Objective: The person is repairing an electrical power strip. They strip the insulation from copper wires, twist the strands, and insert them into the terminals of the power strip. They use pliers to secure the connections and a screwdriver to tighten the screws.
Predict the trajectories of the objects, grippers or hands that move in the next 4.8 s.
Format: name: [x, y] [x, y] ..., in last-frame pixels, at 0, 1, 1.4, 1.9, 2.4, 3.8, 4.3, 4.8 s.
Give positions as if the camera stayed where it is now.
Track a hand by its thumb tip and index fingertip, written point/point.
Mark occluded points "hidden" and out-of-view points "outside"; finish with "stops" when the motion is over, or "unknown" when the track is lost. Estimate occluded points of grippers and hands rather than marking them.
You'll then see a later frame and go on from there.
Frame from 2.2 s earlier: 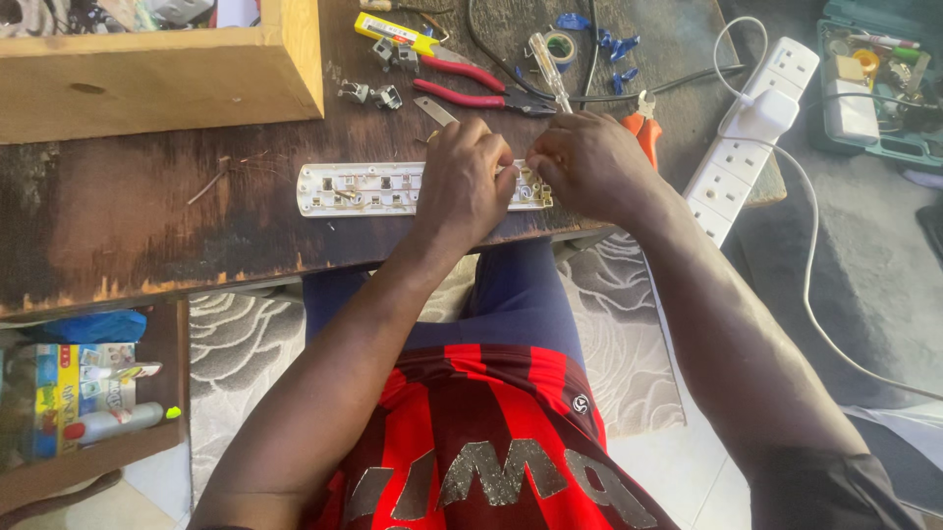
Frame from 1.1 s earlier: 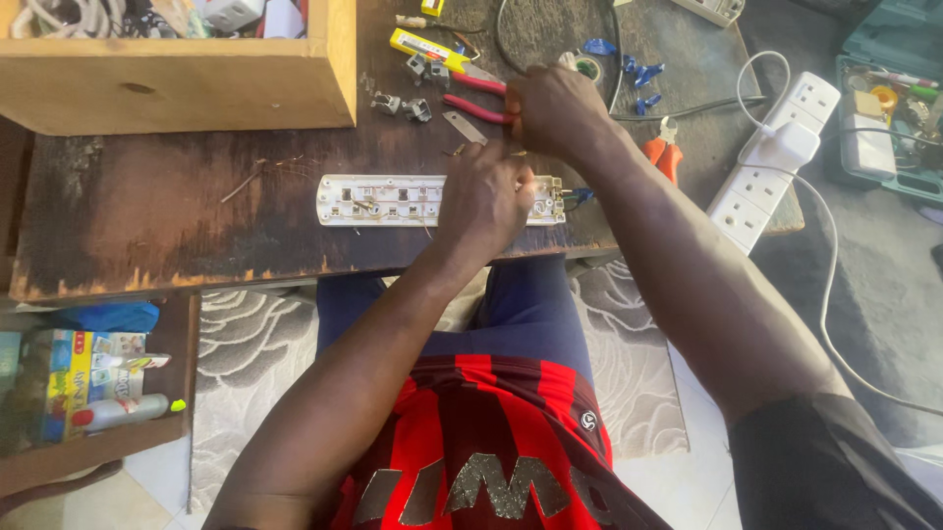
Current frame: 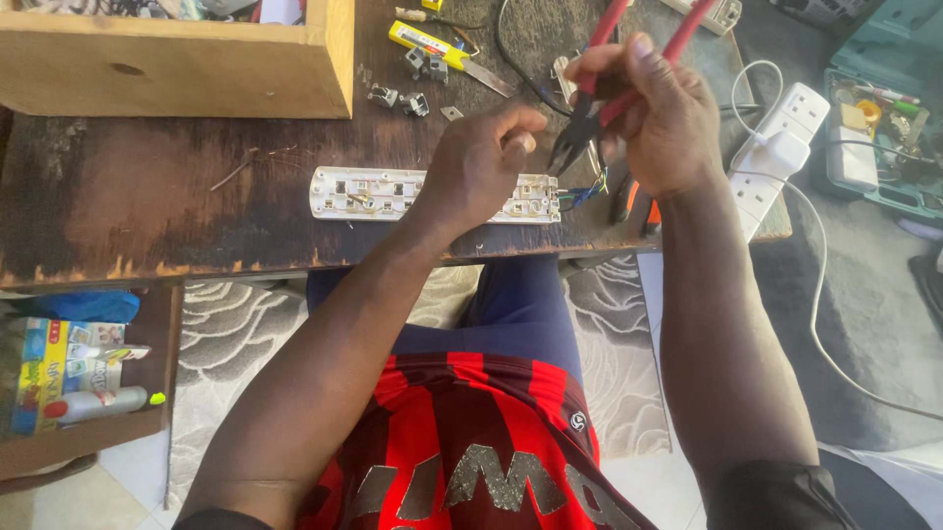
red-handled cutting pliers: [610, 81] [554, 150] [546, 136] [548, 139] [562, 156] [559, 154] [607, 108] [589, 103]
left hand: [525, 141]/[536, 120] [513, 180]/[519, 174] [521, 183]/[527, 171] [518, 184]/[514, 183] [523, 180]/[517, 185] [529, 181]/[518, 176] [519, 176]/[529, 173] [520, 173]/[529, 167]
right hand: [651, 38]/[592, 66] [548, 174]/[557, 156] [536, 150]/[559, 151] [535, 164]/[557, 162] [546, 171]/[559, 174] [539, 175]/[535, 160] [608, 102]/[582, 86] [585, 121]/[555, 81]

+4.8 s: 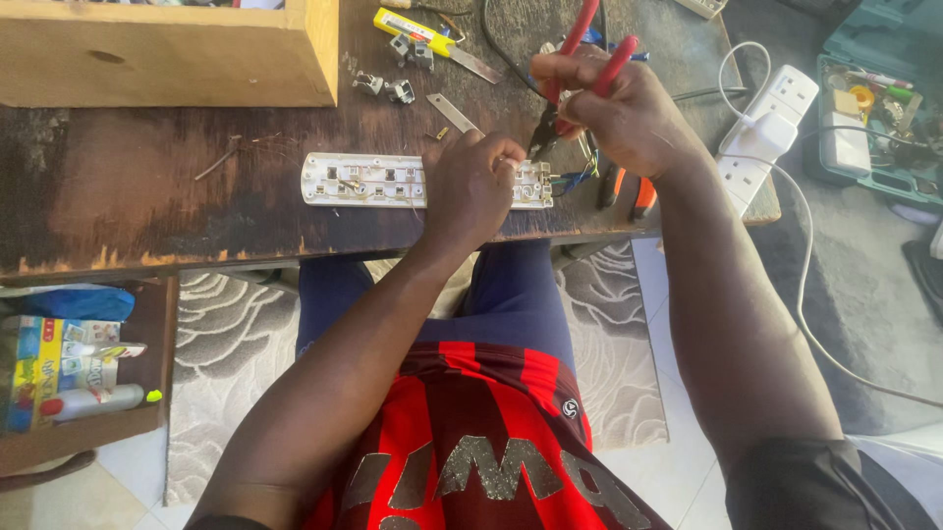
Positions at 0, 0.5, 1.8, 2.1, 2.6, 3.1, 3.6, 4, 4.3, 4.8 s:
red-handled cutting pliers: [575, 88] [558, 97] [555, 102] [557, 100] [562, 95] [566, 94] [557, 91] [555, 94] [551, 94] [542, 92]
left hand: [509, 163]/[518, 157] [515, 164]/[518, 155] [508, 184]/[509, 166] [520, 196]/[519, 170] [520, 172]/[528, 166] [524, 170]/[524, 164] [523, 155]/[527, 153] [526, 159]/[525, 154] [525, 155]/[521, 147] [529, 180]/[508, 128]
right hand: [572, 107]/[541, 68] [564, 111]/[527, 72] [558, 125]/[521, 85] [558, 125]/[521, 85] [569, 130]/[525, 88] [573, 126]/[529, 87] [561, 125]/[517, 84] [563, 122]/[521, 89] [541, 113]/[529, 101] [527, 107]/[551, 79]

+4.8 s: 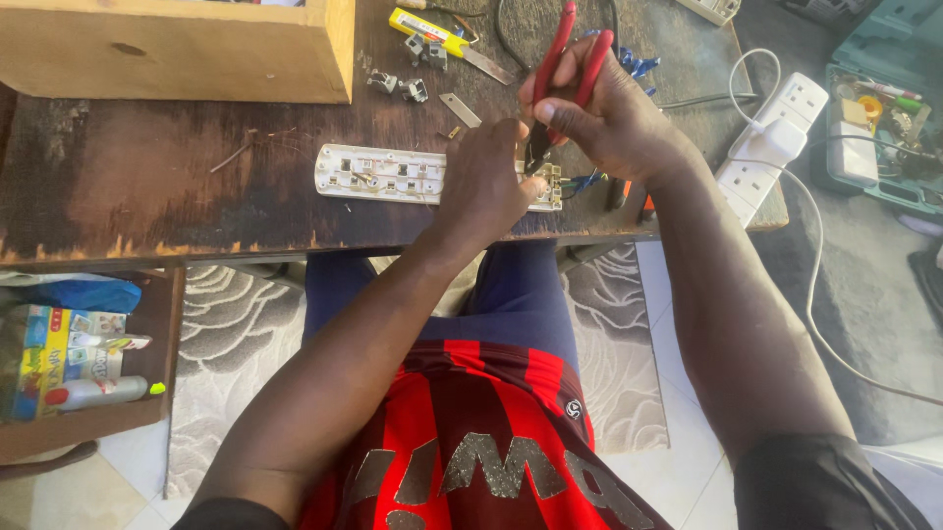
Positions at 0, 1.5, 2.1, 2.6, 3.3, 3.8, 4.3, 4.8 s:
red-handled cutting pliers: [557, 96] [563, 101] [564, 92] [557, 92] [571, 98] [572, 92] [606, 79] [618, 85]
left hand: [540, 182]/[522, 130] [544, 211]/[519, 111] [540, 202]/[527, 138] [534, 134]/[522, 106] [559, 135]/[551, 116] [563, 134]/[548, 113] [526, 127]/[527, 132] [543, 161]/[540, 156]
right hand: [542, 110]/[566, 83] [535, 83]/[585, 67] [573, 52]/[606, 75] [591, 36]/[620, 54] [583, 24]/[556, 36] [598, 29]/[577, 22] [627, 4]/[606, 17] [664, 2]/[641, 0]

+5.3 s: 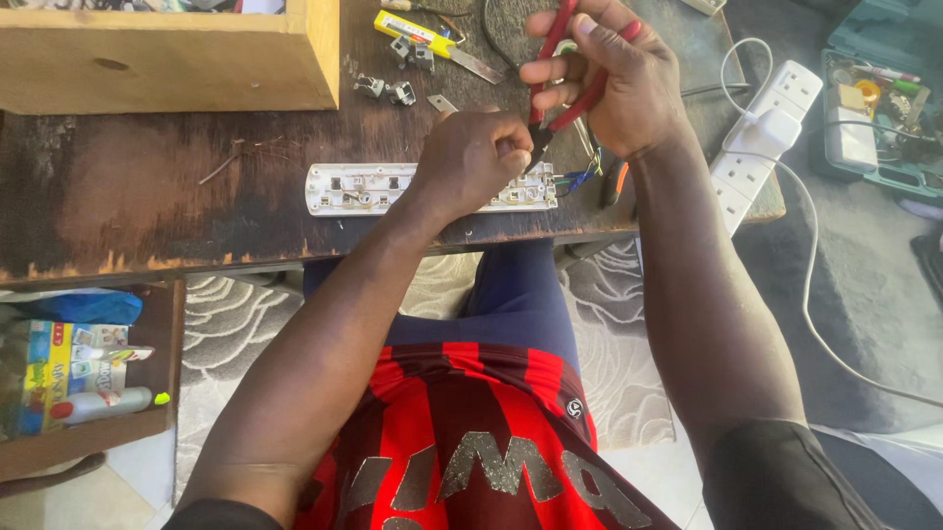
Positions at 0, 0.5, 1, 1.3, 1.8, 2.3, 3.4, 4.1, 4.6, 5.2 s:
left hand: [525, 156]/[521, 149] [530, 163]/[525, 155] [528, 160]/[523, 154] [529, 155]/[524, 149] [534, 150]/[531, 142] [532, 159]/[522, 145] [514, 173]/[507, 156] [517, 172]/[509, 155] [522, 176]/[513, 166] [524, 177]/[517, 167]
right hand: [590, 17]/[562, 3] [590, 14]/outside [584, 12]/[536, 2] [587, 6]/[533, 12] [589, 8]/outside [581, 9]/[529, 13] [596, 22]/[548, 16] [607, 21]/[562, 29] [602, 18]/[552, 14] [568, 31]/[557, 57]

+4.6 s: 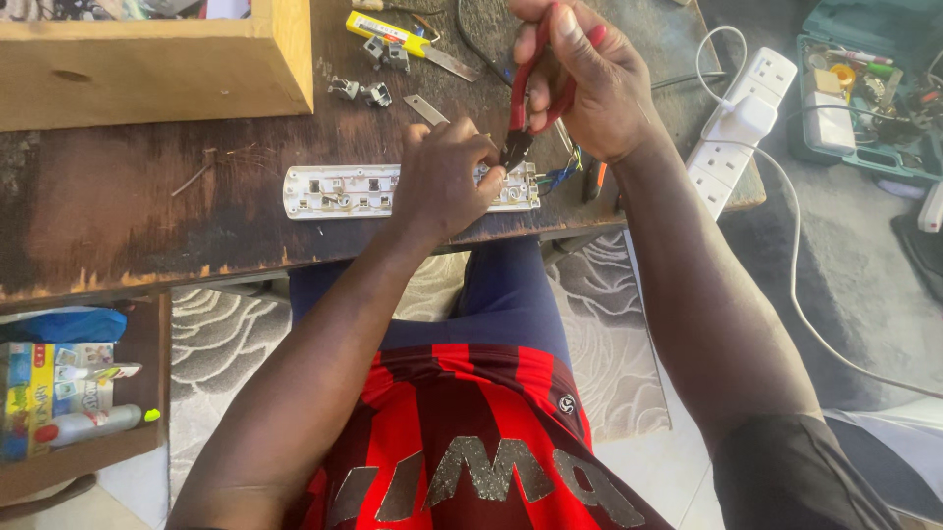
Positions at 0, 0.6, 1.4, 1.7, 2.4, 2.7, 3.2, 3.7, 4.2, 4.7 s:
red-handled cutting pliers: [538, 91] [535, 98] [529, 101] [528, 99] [511, 91] [515, 101] [521, 105] [545, 100] [526, 92] [528, 91]
left hand: [501, 177]/[492, 166] [503, 177]/[496, 167] [499, 180]/[503, 156] [521, 190]/[504, 164] [522, 175]/[502, 159] [503, 177]/[491, 162] [482, 158]/[493, 135] [503, 178]/[501, 157] [509, 182]/[502, 163] [503, 178]/[492, 164]
right hand: [569, 14]/[519, 11] [535, 28]/[526, 55] [517, 6]/[533, 33] [508, 5]/[529, 27] [495, 72]/[488, 66] [495, 56]/[482, 55] [523, 12]/[516, 52] [561, 2]/[562, 20] [491, 41]/[521, 5] [483, 36]/[550, 38]

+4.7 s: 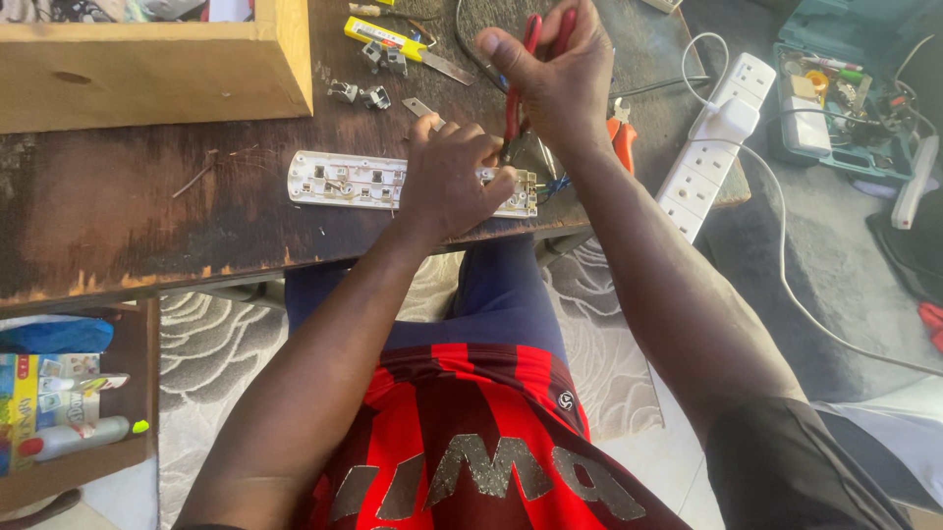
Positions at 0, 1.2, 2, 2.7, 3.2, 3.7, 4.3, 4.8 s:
red-handled cutting pliers: [528, 91] [591, 59] [582, 89] [542, 99] [539, 97] [537, 96] [536, 100] [533, 115]
right hand: [484, 38]/[548, 40] outside [620, 14]/outside [571, 33]/outside [571, 31]/[534, 12] [561, 23]/[531, 17] [561, 24]/[522, 21] [569, 11]/[536, 45]

